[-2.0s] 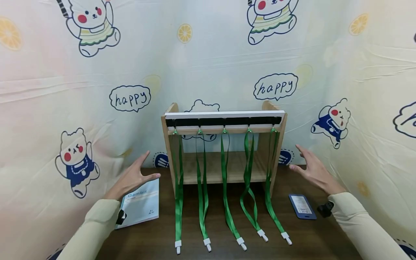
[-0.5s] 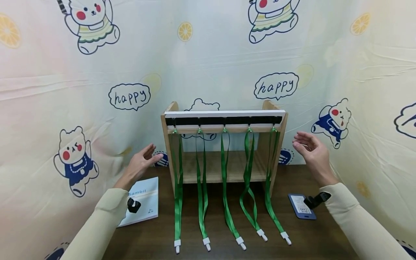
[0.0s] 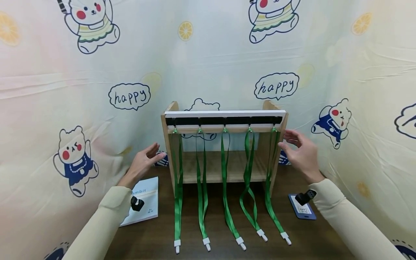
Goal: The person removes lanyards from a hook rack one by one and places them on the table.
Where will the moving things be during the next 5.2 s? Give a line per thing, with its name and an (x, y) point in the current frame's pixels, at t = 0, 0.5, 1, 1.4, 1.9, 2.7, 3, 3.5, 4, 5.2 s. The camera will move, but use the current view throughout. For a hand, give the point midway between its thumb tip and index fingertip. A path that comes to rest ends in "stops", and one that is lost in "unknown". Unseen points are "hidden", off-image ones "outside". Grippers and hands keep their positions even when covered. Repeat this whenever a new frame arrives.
green lanyard with white clip: (268, 186) (268, 186) (268, 186) (265, 186) (267, 186) (270, 187) (271, 187) (269, 187) (270, 189) (270, 197)
left hand: (155, 147) (160, 144) (163, 143) stops
right hand: (277, 137) (270, 135) (267, 133) (268, 131) (268, 133) (270, 134) (271, 134) (271, 133) (275, 136) (285, 166)

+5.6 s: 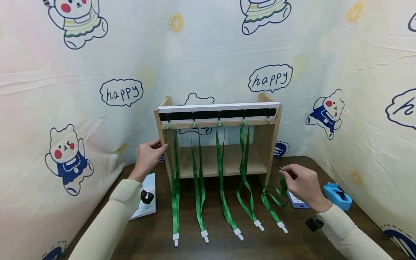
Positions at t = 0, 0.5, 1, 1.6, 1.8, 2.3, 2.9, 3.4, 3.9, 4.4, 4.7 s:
green lanyard with white clip: (270, 195) (274, 204) stops
right hand: (277, 174) (268, 182) (265, 185) (267, 183) (268, 181) (271, 178) (272, 172) (273, 163) (272, 152) (267, 141) (261, 136)

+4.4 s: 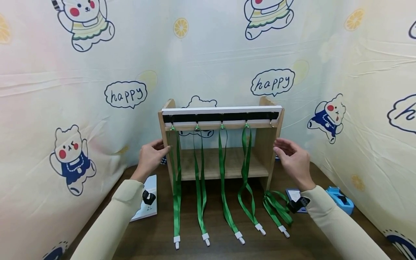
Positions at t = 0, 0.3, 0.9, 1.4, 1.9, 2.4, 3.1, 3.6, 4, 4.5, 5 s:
green lanyard with white clip: (246, 181) (246, 181) (246, 181) (246, 181) (245, 181) (249, 181) (249, 180) (250, 181) (252, 184) (254, 188) (255, 196)
right hand: (270, 144) (263, 139) (248, 132) (240, 130) (238, 128) (240, 127) (242, 128) (245, 129) (249, 133) (256, 138) (257, 150)

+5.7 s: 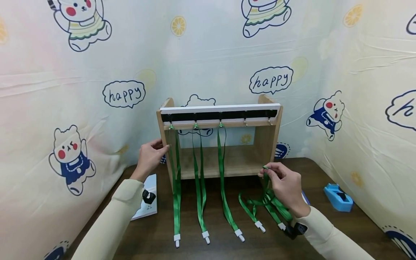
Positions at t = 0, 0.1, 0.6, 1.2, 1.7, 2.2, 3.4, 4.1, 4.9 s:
green lanyard with white clip: (257, 203) (258, 206) (253, 209) (253, 209) (248, 213) stops
right hand: (258, 170) (256, 176) (245, 186) (245, 191) (244, 190) (246, 183) (240, 142) (225, 131) (214, 127)

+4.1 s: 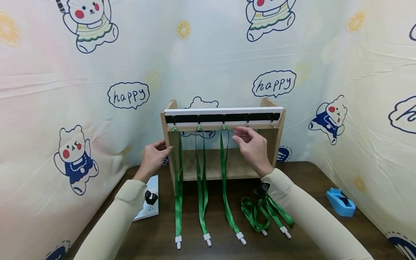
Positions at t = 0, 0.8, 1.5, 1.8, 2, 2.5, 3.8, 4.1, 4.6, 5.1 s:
green lanyard with white clip: (224, 185) (224, 185) (224, 184) (225, 186) (224, 185) (224, 184) (229, 189) (229, 191) (229, 197) (229, 204)
right hand: (228, 132) (217, 129) (217, 127) (218, 128) (219, 129) (218, 131) (230, 141) (232, 146) (233, 158) (228, 176)

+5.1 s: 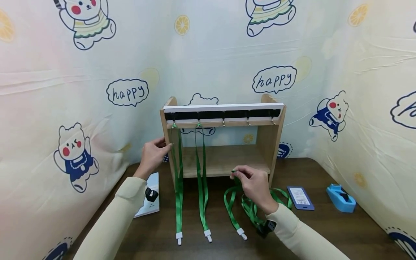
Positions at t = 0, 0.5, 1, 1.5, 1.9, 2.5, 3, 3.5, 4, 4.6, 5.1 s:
green lanyard with white clip: (229, 201) (231, 207) (233, 215) (232, 211) (232, 211) (232, 212) (229, 215) stops
right hand: (228, 173) (225, 190) (220, 203) (221, 196) (223, 194) (222, 196) (222, 196) (223, 189) (225, 177) (221, 151) (207, 140)

